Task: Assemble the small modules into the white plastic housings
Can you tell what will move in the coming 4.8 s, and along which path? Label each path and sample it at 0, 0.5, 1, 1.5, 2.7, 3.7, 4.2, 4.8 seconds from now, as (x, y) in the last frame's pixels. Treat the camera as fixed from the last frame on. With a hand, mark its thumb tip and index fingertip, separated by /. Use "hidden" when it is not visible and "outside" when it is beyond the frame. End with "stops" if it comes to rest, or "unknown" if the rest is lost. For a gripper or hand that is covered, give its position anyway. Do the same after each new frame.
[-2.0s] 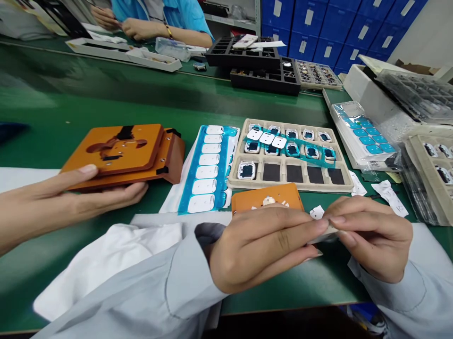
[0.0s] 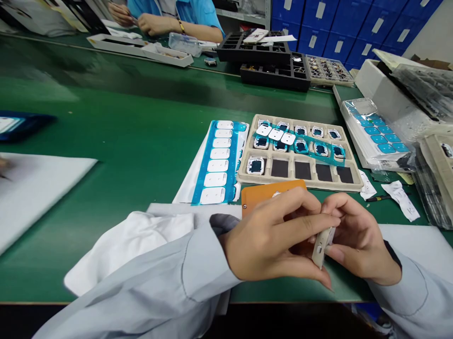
left hand: (340, 284)/(339, 225) (344, 300)/(337, 226) (341, 296)/(337, 225) (342, 293)/(339, 227) (345, 293)/(337, 225) (341, 298)/(339, 226) (344, 295)/(338, 225) (343, 294)/(338, 225)
right hand: (323, 253)/(328, 222) (322, 253)/(327, 222) (326, 249)/(327, 224) (327, 247)/(328, 225) (326, 246)/(327, 223) (325, 247)/(332, 221) (323, 247)/(332, 223) (325, 243)/(331, 222)

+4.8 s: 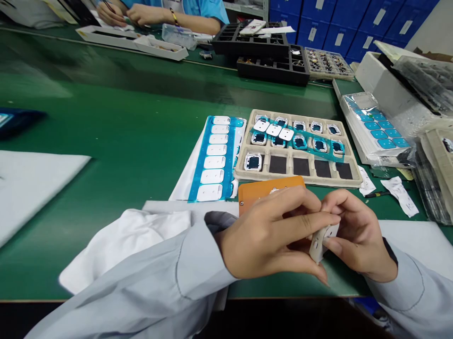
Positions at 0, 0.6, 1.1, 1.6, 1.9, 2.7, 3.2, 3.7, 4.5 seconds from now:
white plastic housing with module: (320, 244) (319, 244) (320, 244) (319, 244) (320, 244) (321, 242) (322, 218) (318, 220) (317, 233)
white cover sticker with black back: (328, 236) (328, 236) (328, 236) (328, 235) (328, 235) (325, 240) (324, 217) (321, 219) (325, 228)
left hand: (340, 291)/(336, 221) (341, 291)/(338, 225) (340, 293)/(336, 223) (337, 289)/(336, 223) (337, 289)/(336, 224) (337, 291)/(342, 225) (331, 261)/(346, 199) (331, 261)/(340, 206) (325, 257)/(337, 220)
right hand: (322, 241)/(329, 219) (323, 239)/(328, 221) (322, 241)/(327, 221) (323, 237)/(326, 221) (322, 237)/(325, 220) (333, 229)/(328, 214) (334, 227)/(353, 204) (329, 221)/(337, 210) (315, 230)/(342, 229)

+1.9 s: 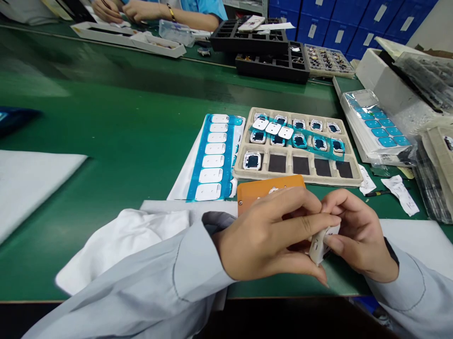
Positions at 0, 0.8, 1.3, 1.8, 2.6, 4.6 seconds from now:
white plastic housing with module: (320, 245) (321, 243) (322, 218) (319, 220) (317, 233) (318, 218)
white cover sticker with black back: (328, 235) (325, 241) (325, 217) (322, 219) (325, 228) (375, 185)
left hand: (338, 290)/(336, 224) (337, 293)/(343, 225) (332, 262)/(348, 199) (332, 262)/(340, 205) (325, 257)/(337, 220) (334, 266)/(331, 206)
right hand: (323, 238)/(325, 220) (334, 230)/(328, 214) (334, 227)/(354, 204) (329, 220)/(338, 210) (315, 231)/(343, 229) (376, 192)/(379, 186)

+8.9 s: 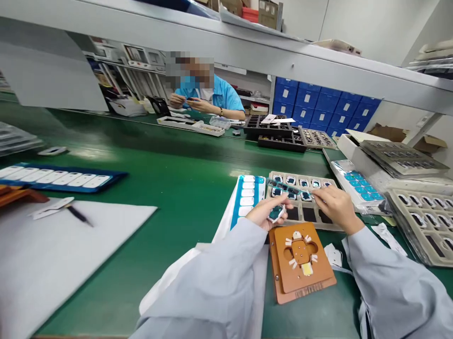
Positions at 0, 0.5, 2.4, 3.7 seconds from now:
white plastic housing with module: (277, 213) (290, 203) (213, 190) (309, 227)
blue film strip with white stickers: (294, 189) (281, 195) (240, 203) (220, 199)
white cover sticker with black back: (296, 193) (295, 196) (324, 205) (310, 227)
left hand: (290, 194)/(288, 202) (291, 193)/(286, 201) (223, 184)/(210, 179) (314, 238)/(309, 222)
right hand: (313, 198)/(311, 196) (298, 212)/(295, 197) (328, 206)/(329, 203) (318, 233)/(316, 233)

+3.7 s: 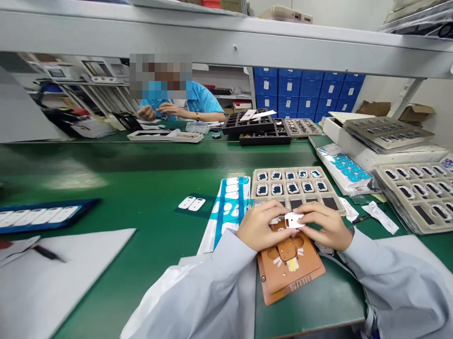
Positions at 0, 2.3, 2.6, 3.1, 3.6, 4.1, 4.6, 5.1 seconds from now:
white plastic housing with module: (292, 221) hidden (280, 200) (290, 223) (293, 226) (294, 237) stops
white cover sticker with black back: (294, 220) hidden (305, 210) (306, 217) (307, 216) (298, 236) stops

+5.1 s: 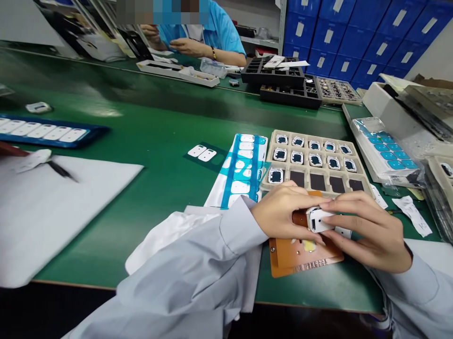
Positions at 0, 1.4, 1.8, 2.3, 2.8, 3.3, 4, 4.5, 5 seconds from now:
right hand: (329, 228)/(324, 226) (329, 229)/(322, 223) (328, 230)/(322, 224) (329, 231)/(322, 223) (329, 231)/(323, 223) (328, 230)/(321, 221) (329, 231)/(321, 222) (343, 221)/(352, 213) (325, 227)/(339, 212)

